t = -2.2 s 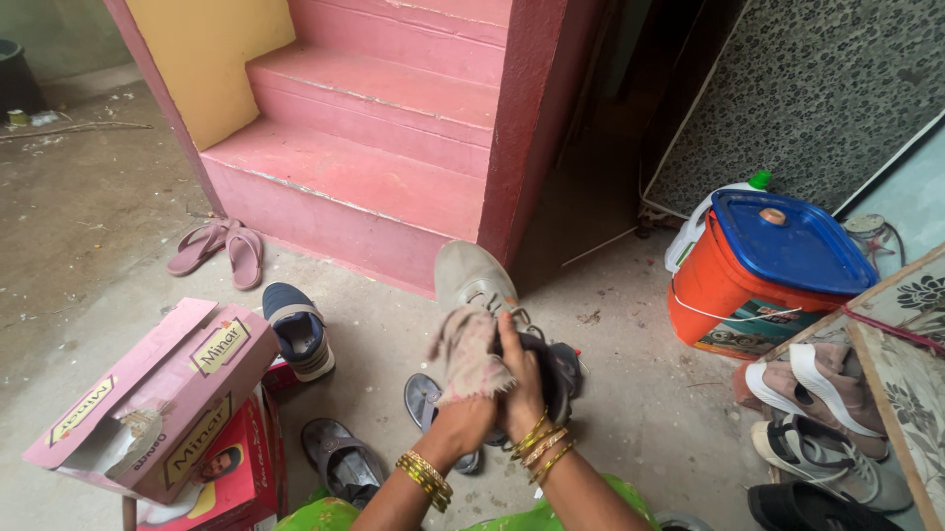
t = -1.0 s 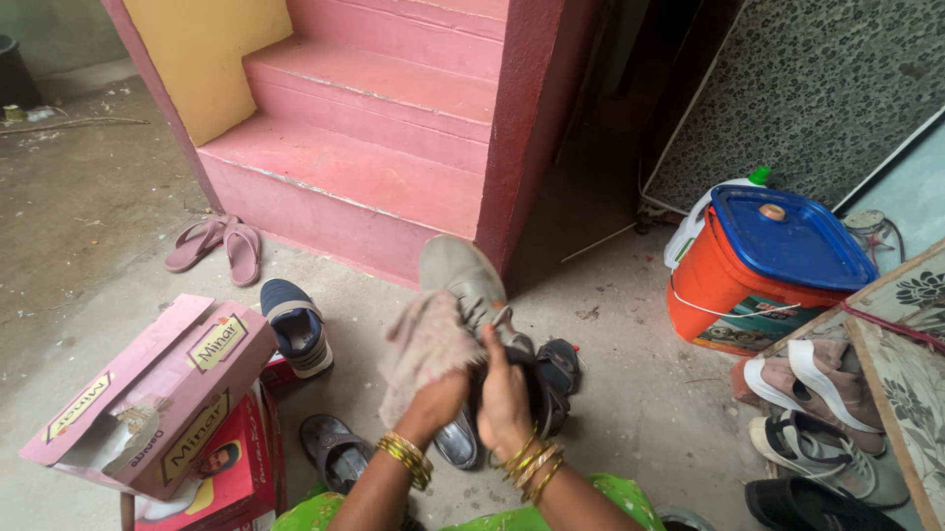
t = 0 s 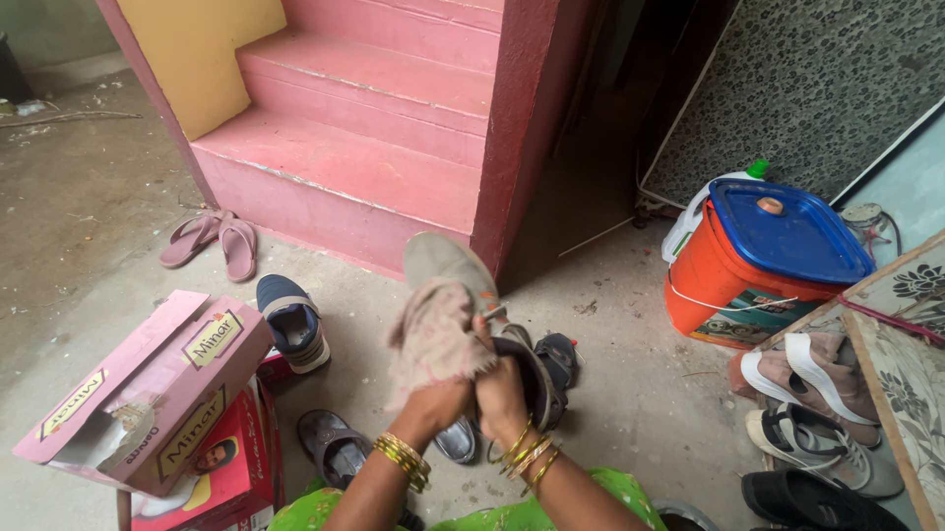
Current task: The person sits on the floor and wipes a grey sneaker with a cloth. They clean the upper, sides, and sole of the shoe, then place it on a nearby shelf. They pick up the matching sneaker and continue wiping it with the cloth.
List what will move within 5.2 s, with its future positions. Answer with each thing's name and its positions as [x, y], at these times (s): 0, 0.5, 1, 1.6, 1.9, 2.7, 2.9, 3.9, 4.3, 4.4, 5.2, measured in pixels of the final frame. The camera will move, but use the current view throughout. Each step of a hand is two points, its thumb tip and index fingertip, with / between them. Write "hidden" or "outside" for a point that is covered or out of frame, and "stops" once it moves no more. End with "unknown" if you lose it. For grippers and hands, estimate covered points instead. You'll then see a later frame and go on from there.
grey lace-up sneaker: [481, 310] [478, 318] [489, 323] [483, 296] [485, 293] [464, 336] [458, 344] [472, 335] [475, 319] [466, 323] [462, 309]
pinkish-beige cloth: [437, 339] [409, 325] [424, 322] [432, 332] [471, 347] [385, 328] [374, 310] [370, 352] [428, 326] [410, 323] [418, 317]
left hand: [472, 371]/[475, 340] [455, 354]/[455, 338] [462, 341]/[462, 316] [486, 356]/[487, 318] [501, 391]/[507, 358] [423, 326]/[428, 314] [388, 304]/[405, 298] [397, 313]/[419, 329] [428, 320]/[461, 328] [410, 316]/[442, 314] [427, 316]/[447, 313]
right hand: [484, 331]/[455, 358] [469, 334]/[471, 396] [462, 338]/[469, 351] [507, 309]/[483, 349] [514, 299]/[483, 343] [445, 360]/[452, 413] [429, 379]/[422, 389] [458, 356]/[461, 400] [459, 342]/[458, 391] [453, 350]/[450, 396] [474, 337]/[444, 349]

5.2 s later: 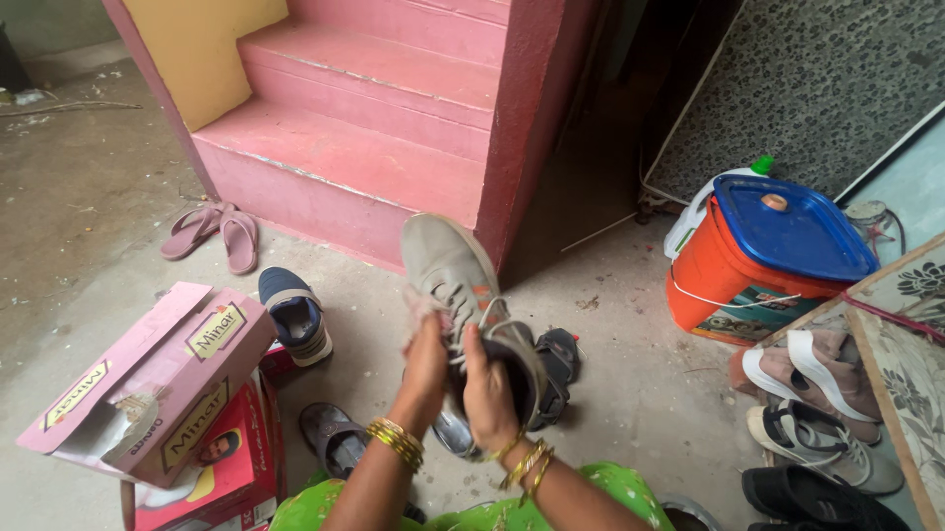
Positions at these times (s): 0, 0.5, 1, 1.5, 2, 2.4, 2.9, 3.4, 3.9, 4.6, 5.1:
grey lace-up sneaker: [467, 302] [512, 287] [489, 285] [495, 303] [479, 335] [478, 353] [497, 366] [474, 369] [505, 348] [485, 354] [521, 367]
pinkish-beige cloth: [422, 310] [426, 352] [433, 336] [447, 324] [428, 321] [439, 327] [456, 322] [433, 323] [409, 390] [449, 320] [497, 319]
left hand: [431, 309]/[450, 307] [505, 359]/[506, 380] [487, 351]/[471, 353] [454, 352]/[451, 358] [454, 328]/[444, 349] [468, 331]/[464, 349] [408, 314]/[426, 346] [463, 355]/[453, 357] [428, 321]/[446, 320] [479, 344]/[469, 349] [505, 381]/[505, 374]
right hand: [479, 331]/[448, 343] [550, 292]/[509, 293] [508, 303]/[481, 292] [469, 331]/[443, 331] [472, 406]/[471, 387] [470, 367]/[458, 348] [498, 330]/[496, 314] [467, 325]/[463, 329] [421, 390]/[442, 388] [481, 339]/[474, 328] [539, 297]/[524, 298]

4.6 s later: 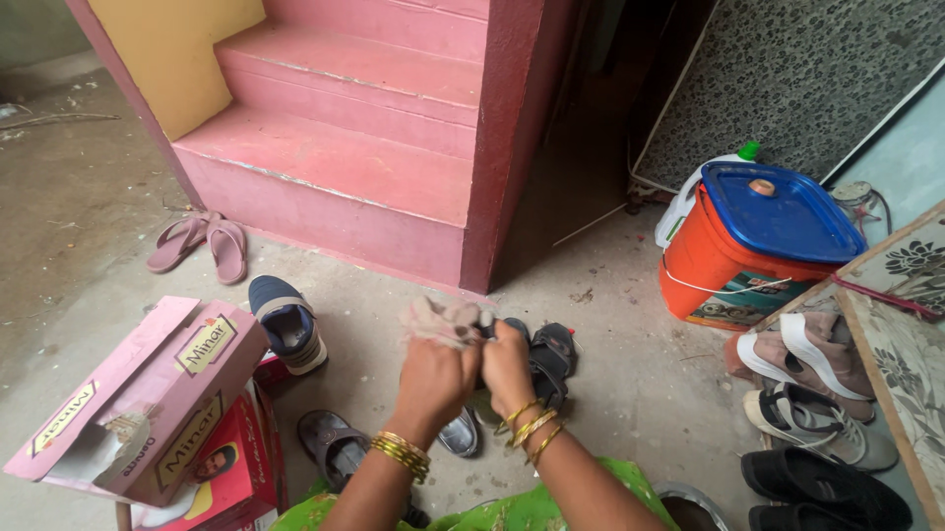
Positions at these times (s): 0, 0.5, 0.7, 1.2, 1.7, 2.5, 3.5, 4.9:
grey lace-up sneaker: [484, 354] [521, 365] [526, 367] [498, 367] [532, 350] [509, 356] [508, 330] [500, 328]
pinkish-beige cloth: [446, 322] [495, 319] [490, 324] [463, 331] [444, 339] [471, 391] [482, 366] [466, 361]
left hand: [477, 345]/[468, 350] [505, 380]/[505, 373] [501, 397]/[503, 356] [472, 379]/[459, 349] [468, 402]/[464, 347] [498, 412]/[490, 372] [507, 399]/[500, 390] [486, 371]/[484, 362]
right hand: [480, 339]/[472, 329] [536, 294]/[521, 296] [540, 288]/[528, 289] [498, 308]/[486, 307] [459, 341]/[463, 338] [481, 367]/[481, 364] [544, 292]/[534, 294] [544, 294]/[527, 290]

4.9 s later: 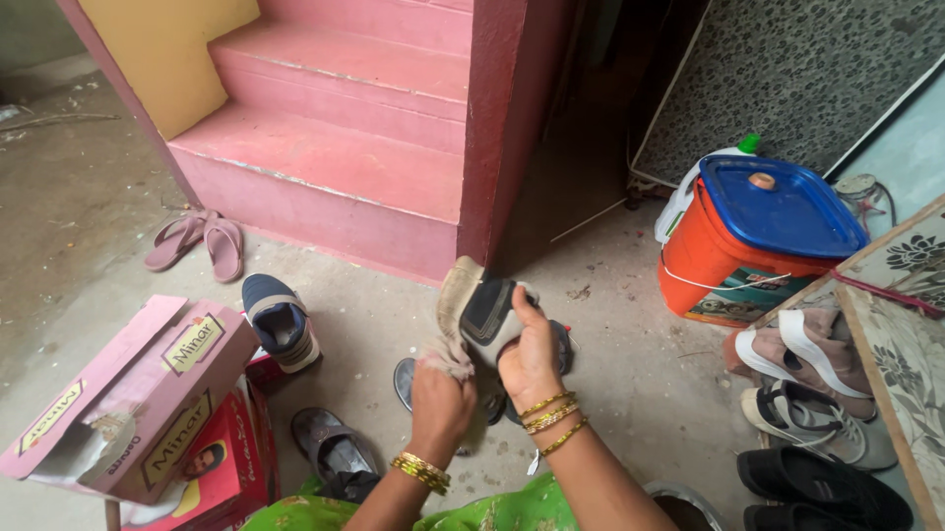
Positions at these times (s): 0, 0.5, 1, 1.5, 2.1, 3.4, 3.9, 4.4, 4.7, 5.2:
grey lace-up sneaker: [481, 324] [474, 330] [463, 329] [453, 342] [447, 371] [478, 371] [493, 349] [490, 343] [508, 350] [501, 381]
pinkish-beige cloth: [446, 358] [428, 357] [412, 349] [425, 343] [361, 320] [435, 334] [451, 338] [441, 340] [442, 341] [443, 421]
left hand: [466, 368]/[465, 359] [452, 360]/[448, 355] [440, 342]/[436, 342] [454, 360]/[445, 323] [388, 304]/[386, 305] [462, 343]/[452, 342] [475, 374]/[472, 346] [478, 363]/[471, 339] [474, 366]/[469, 330] [455, 358]/[455, 388]
right hand: [525, 290]/[509, 285] [515, 296]/[501, 291] [492, 293]/[472, 291] [459, 303]/[433, 315] [413, 340]/[407, 342] [478, 319]/[472, 321] [503, 300]/[497, 302] [487, 314]/[479, 315] [488, 323]/[481, 328] [482, 384]/[490, 386]

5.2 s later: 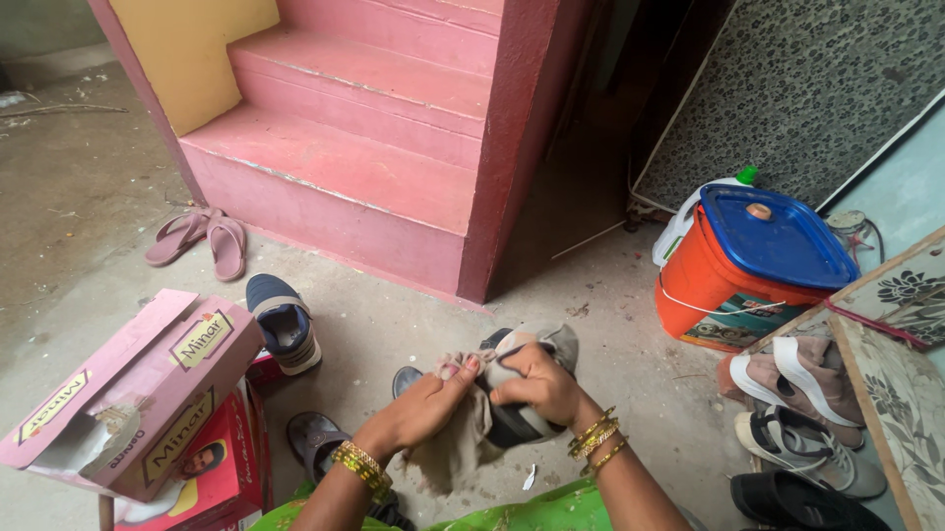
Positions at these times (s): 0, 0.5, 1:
grey lace-up sneaker: [517, 391] [492, 438] [470, 438]
pinkish-beige cloth: [455, 428] [435, 435] [435, 387]
left hand: [471, 365]/[467, 396] [470, 351]/[482, 350] [430, 334]/[474, 353]
right hand: [498, 393]/[505, 395] [496, 414]/[494, 414] [472, 398]/[469, 405]

